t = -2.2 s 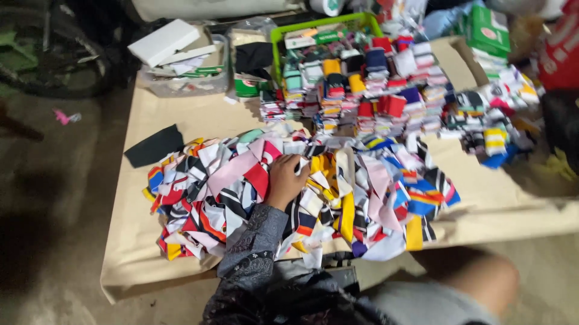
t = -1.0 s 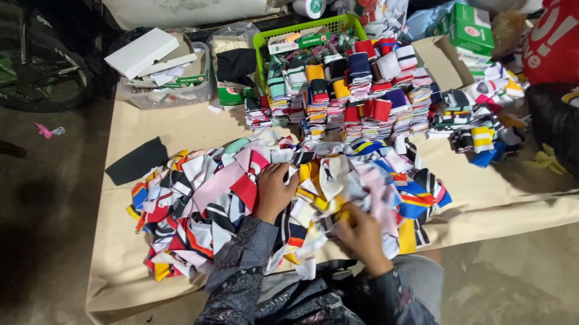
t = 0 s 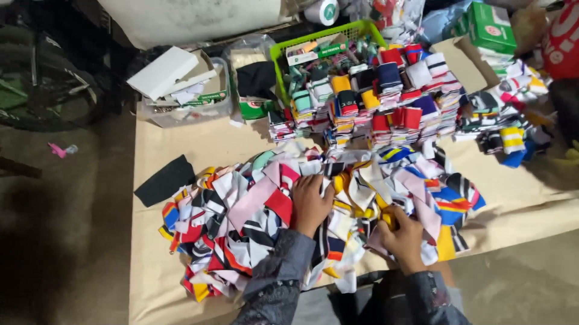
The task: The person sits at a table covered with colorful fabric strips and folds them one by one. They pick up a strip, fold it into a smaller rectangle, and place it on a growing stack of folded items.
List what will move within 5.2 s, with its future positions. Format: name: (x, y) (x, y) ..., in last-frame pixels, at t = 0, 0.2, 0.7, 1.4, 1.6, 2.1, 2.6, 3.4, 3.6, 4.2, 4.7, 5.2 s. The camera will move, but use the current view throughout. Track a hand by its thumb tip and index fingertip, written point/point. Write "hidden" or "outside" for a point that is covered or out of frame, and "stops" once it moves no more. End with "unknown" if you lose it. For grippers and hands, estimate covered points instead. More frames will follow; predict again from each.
yellow and white fabric strip: (386, 217) (388, 214) (389, 217) (385, 222) (386, 223) (386, 221) (387, 219) (387, 219) (389, 216) (452, 237) (439, 253) (445, 253)
pale pink fabric strip: (419, 198) (419, 198) (419, 198) (419, 198) (419, 198) (419, 198) (419, 198) (419, 198) (419, 198) (418, 238) (412, 217) (407, 226)
left hand: (330, 184)/(324, 186) (330, 185)/(323, 187) (331, 187)/(326, 185) (331, 190)/(327, 188) (334, 192)/(329, 191) (331, 190)/(327, 187) (332, 178)/(326, 189) (339, 188)/(339, 181) (391, 248)/(394, 244) (392, 240)/(390, 235) (384, 229)/(378, 244) (395, 235)/(389, 240)
right hand: (380, 220)/(382, 211) (382, 220)/(384, 210) (382, 220)/(385, 210) (380, 223)/(382, 213) (382, 231)/(383, 219) (380, 226)/(381, 215) (380, 226)/(380, 215) (383, 226)/(383, 215) (387, 221)/(387, 207) (412, 255)/(422, 231) (425, 215)/(423, 212) (430, 210)/(438, 193)

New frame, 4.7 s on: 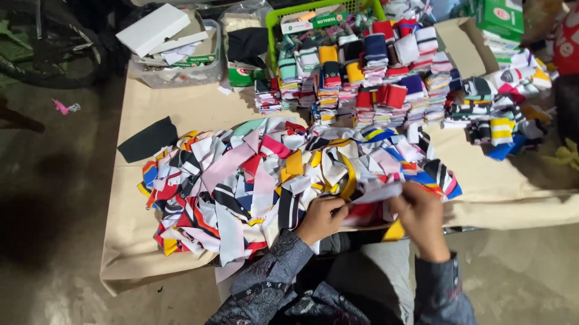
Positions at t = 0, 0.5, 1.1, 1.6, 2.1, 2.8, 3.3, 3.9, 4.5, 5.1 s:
yellow and white fabric strip: (394, 231) (402, 233) (379, 233) (321, 250) (321, 251) (324, 240) (307, 238) (354, 242) (310, 242) (298, 194)
pale pink fabric strip: (375, 194) (370, 204) (363, 210) hidden hidden hidden hidden hidden hidden hidden
left hand: (347, 204)/(339, 217) (356, 211)/(351, 215) (358, 215)/(348, 216) (321, 247)/(328, 227) (309, 243)/(312, 246) (296, 233)/(296, 206) (267, 221)/(269, 209) (330, 277)/(340, 267) (319, 263)/(314, 234) (272, 199)/(254, 168)
right hand: (388, 194)/(387, 191) (396, 191)/(407, 175) (378, 231)/(374, 232) (322, 243)/(322, 244) (311, 260)/(309, 258) (337, 251)/(327, 246) (346, 262)/(338, 265) (363, 249)/(347, 230) (312, 257)/(310, 260) (332, 209)/(332, 209)

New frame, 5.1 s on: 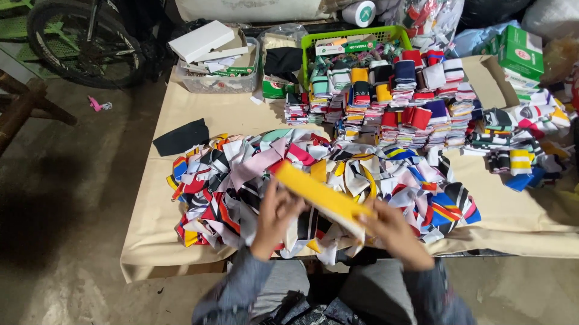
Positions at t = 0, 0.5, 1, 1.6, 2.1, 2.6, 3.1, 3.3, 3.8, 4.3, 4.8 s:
yellow and white fabric strip: (324, 199) (307, 169) (308, 176) (314, 168) (317, 168) (320, 170) (326, 170) (326, 169) (325, 170) (329, 178) (328, 177)
left hand: (301, 200)/(284, 171) (284, 163)/(270, 149) (276, 168)/(273, 168) (332, 167)/(329, 180) (321, 168)/(319, 169) (317, 168)/(316, 162) (328, 179)/(322, 173) (331, 183)/(329, 178) (337, 183)/(337, 184) stops
right hand: (356, 217)/(354, 218) (336, 181)/(335, 177) (338, 177)/(336, 173) (335, 183)/(338, 168) (332, 190)/(333, 174) (344, 184)/(343, 183) (344, 180)/(342, 179) (342, 181)/(343, 181) (344, 185)/(352, 181) (350, 184)/(346, 182) (344, 187)/(347, 184)

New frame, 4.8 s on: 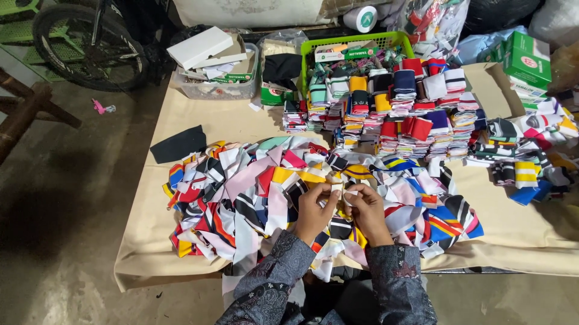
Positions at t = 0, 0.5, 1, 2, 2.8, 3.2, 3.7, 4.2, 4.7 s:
yellow and white fabric strip: (327, 184) (328, 185) (323, 188) (323, 231) (322, 233) (329, 230) (335, 227) (335, 221) (337, 221)
left hand: (340, 191)/(336, 194) (348, 198)/(338, 191) (344, 209)/(344, 207) (304, 215)/(310, 207) (294, 211)/(300, 208) (298, 211)/(295, 195) (299, 208)/(298, 204) (288, 205)/(287, 199) (290, 208)/(290, 203)
right hand: (344, 194)/(347, 192) (349, 197)/(345, 190) (341, 209)/(339, 194) (326, 250)/(323, 244) (334, 260)/(327, 256) (354, 244)/(346, 231) (365, 242)/(363, 235) (377, 232)/(373, 230) (378, 229)/(372, 226)

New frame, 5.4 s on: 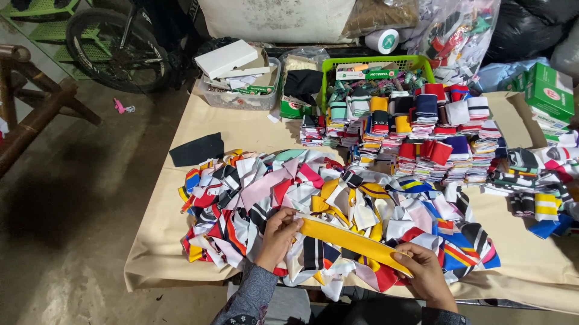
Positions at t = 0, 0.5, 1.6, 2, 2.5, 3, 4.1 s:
yellow and white fabric strip: (353, 242) (356, 236) (366, 238) (324, 227) (318, 222) (339, 241) (342, 224)
left hand: (301, 221)/(299, 214) (300, 220)/(301, 214) (317, 216)/(316, 215) (316, 223)/(314, 220) (317, 225)/(318, 219) (338, 246)/(341, 238) (316, 223)/(315, 214)
right hand: (396, 254)/(391, 251) (407, 249)/(405, 238) (418, 247)/(415, 246) (332, 227)/(331, 228) (323, 225)/(318, 224) (342, 245)/(334, 236) (365, 226)/(368, 222)

